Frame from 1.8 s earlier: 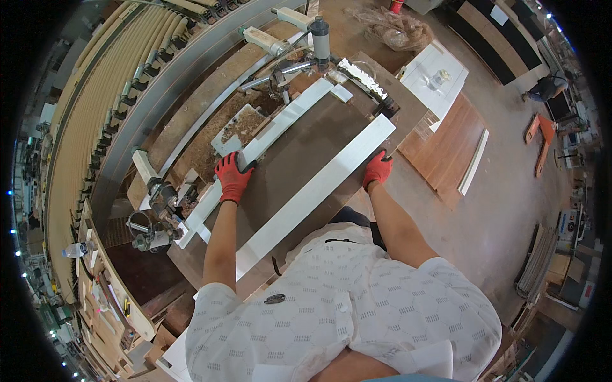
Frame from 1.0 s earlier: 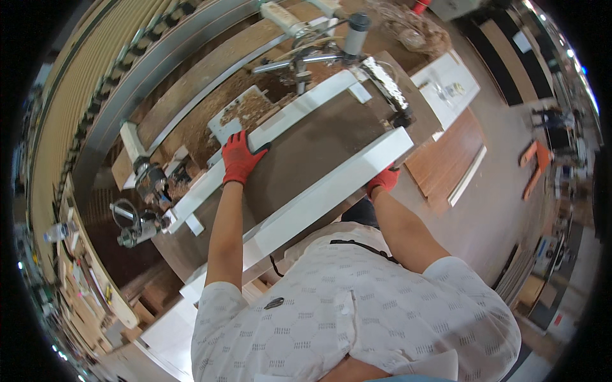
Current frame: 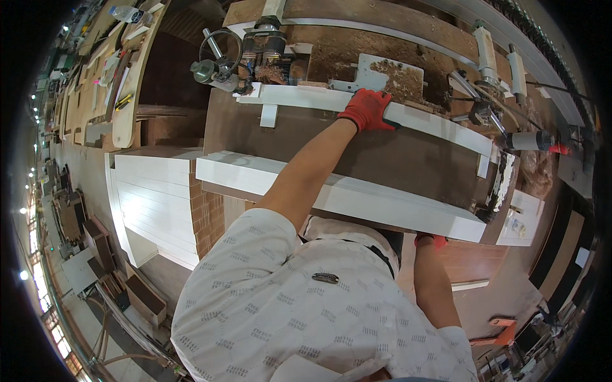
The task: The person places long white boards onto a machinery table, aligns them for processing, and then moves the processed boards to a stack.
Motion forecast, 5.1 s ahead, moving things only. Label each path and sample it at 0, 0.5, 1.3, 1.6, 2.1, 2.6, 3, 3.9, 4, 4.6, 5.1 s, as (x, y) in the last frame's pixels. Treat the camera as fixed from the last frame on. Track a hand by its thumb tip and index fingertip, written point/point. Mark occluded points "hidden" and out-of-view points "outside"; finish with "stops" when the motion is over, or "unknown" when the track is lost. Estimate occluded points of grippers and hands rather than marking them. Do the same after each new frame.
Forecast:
long white board: (381, 109) (379, 110) (373, 105) (366, 99) (377, 97) (373, 98) (374, 99) (376, 126) (372, 139) (367, 157) (367, 157)
long white board: (342, 201) (342, 201) (342, 201) (342, 201) (342, 201) (342, 201) (342, 201) (342, 201) (342, 201) (342, 201) (364, 183)
left hand: (391, 131)/(386, 99) (393, 132)/(388, 98) (390, 129)/(386, 95) (385, 122)/(384, 91) (381, 116)/(381, 85) (379, 117)/(379, 85) (379, 119)/(382, 87) (359, 137)/(371, 109) (354, 149)/(368, 123) (350, 172)/(363, 144) (336, 205)/(346, 176)
right hand: (440, 224)/(440, 221) (442, 224)/(441, 221) (440, 220)/(436, 217) (440, 219)/(438, 220) (442, 221)/(435, 231) stops

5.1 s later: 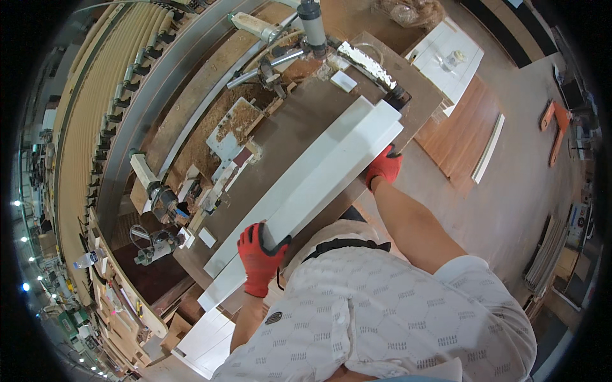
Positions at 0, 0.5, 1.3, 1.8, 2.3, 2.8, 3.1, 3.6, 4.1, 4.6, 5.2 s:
long white board: (304, 201) (251, 153) (252, 151) (256, 151) (253, 150) (244, 142) (224, 139) (231, 138) (241, 138) (255, 143) (258, 149)
left hand: (285, 243)/(264, 223) (248, 177)/(230, 162) (252, 165)/(234, 152) (258, 162)/(239, 150) (258, 162)/(235, 149) (247, 161)/(229, 147) (230, 157)/(214, 145) (237, 157)/(218, 146) (246, 158)/(228, 148) (253, 162)/(232, 151) (257, 163)/(235, 151)
right hand: (388, 145)/(394, 154) (387, 145)/(396, 153) (389, 144)/(396, 154) (384, 145)/(384, 148) (379, 141)/(385, 144) (388, 146)/(394, 156) (380, 141)/(388, 150) (377, 140)/(388, 150) (384, 138)/(386, 149) (386, 141)/(396, 152) (389, 145)/(397, 141)

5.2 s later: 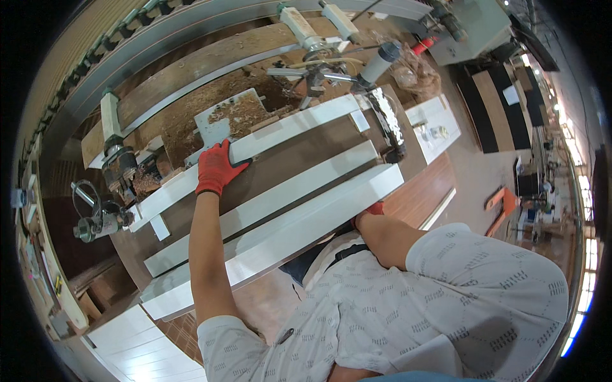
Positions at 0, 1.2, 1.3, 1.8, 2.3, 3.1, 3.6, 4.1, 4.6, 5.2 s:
long white board: (241, 150) (260, 197) stops
long white board: (282, 241) (282, 241) (282, 241) (271, 203) (235, 151) (237, 154) (239, 154) (239, 151) (238, 150) (232, 148)
left hand: (248, 165)/(227, 142) (253, 225)/(251, 190) (257, 230)/(246, 193) (248, 242)/(230, 210) (225, 172)/(215, 148) (251, 162)/(233, 137) (255, 163)/(232, 140) (255, 162)/(233, 140) (253, 162)/(230, 141) (248, 160)/(230, 137)
right hand: (362, 193)/(368, 191) (370, 190)/(368, 199) (371, 190)/(370, 199) (370, 190)/(370, 200) (369, 191)/(370, 200) (371, 188)/(367, 195) (372, 186)/(366, 193) (370, 185)/(364, 193) (375, 188)/(373, 200) (370, 191)/(367, 200)

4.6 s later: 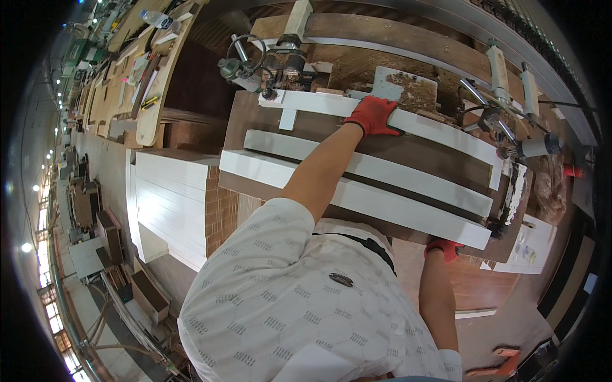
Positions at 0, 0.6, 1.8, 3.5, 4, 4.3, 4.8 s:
long white board: (392, 117) (387, 111) (387, 113) (372, 168) (369, 159) (371, 162) (375, 164)
left hand: (398, 135)/(391, 105) (396, 131)/(393, 102) (375, 124)/(378, 99) (388, 182)/(409, 185) (377, 186)/(393, 159) (355, 178)/(370, 144) (349, 181)/(352, 145)
right hand: (462, 240)/(452, 249) (458, 239)/(449, 245) (456, 237)/(449, 246) (463, 236)/(453, 238) (470, 237)/(460, 238) (467, 239)/(455, 241) (463, 240)/(453, 248)

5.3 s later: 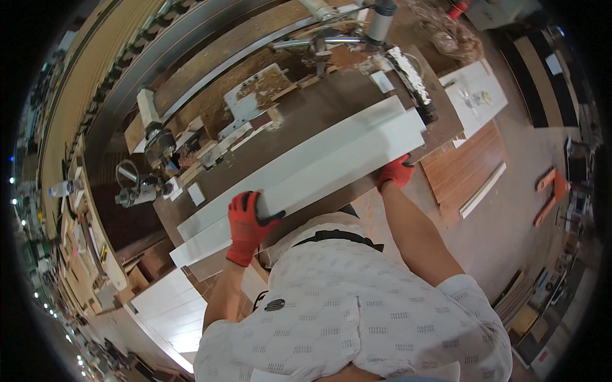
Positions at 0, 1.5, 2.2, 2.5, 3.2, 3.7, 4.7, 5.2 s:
long white board: (301, 188) (264, 125) (261, 119) (262, 119) (258, 116) (260, 117) (268, 123) (285, 163)
left hand: (277, 216)/(260, 192) (262, 138)/(244, 116) (260, 134)/(243, 114) (260, 135)/(243, 114) (257, 133)/(240, 111) (258, 134)/(241, 114) (256, 146)/(245, 125) (267, 196)/(253, 163)

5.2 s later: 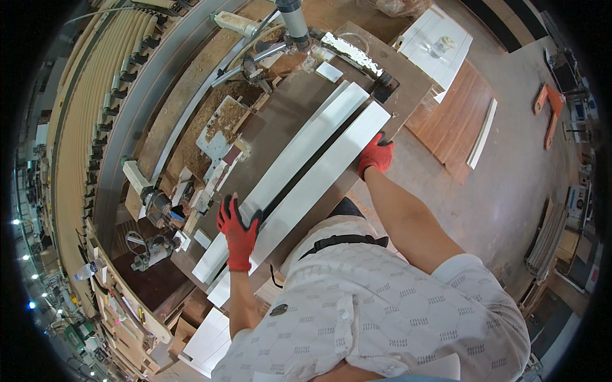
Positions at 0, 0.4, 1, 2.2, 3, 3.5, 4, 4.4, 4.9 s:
long white board: (300, 202) (292, 202) (237, 152) (237, 155) (236, 148) (234, 145) (236, 145) (234, 149) (236, 152)
left hand: (262, 221)/(237, 196) (276, 241)/(255, 221) (233, 178)/(215, 165) (244, 165)/(224, 157) (247, 160)/(226, 154) (246, 156)/(225, 147) (245, 158)/(226, 153) (244, 162)/(221, 150) (244, 164)/(223, 152)
right hand: (378, 134)/(387, 142) (380, 133)/(386, 142) (380, 135)/(388, 143) (381, 124)/(381, 138) (359, 119)/(360, 131) (345, 118)/(347, 130) (346, 122)/(349, 132) (357, 120)/(362, 132) (382, 122)/(383, 136)

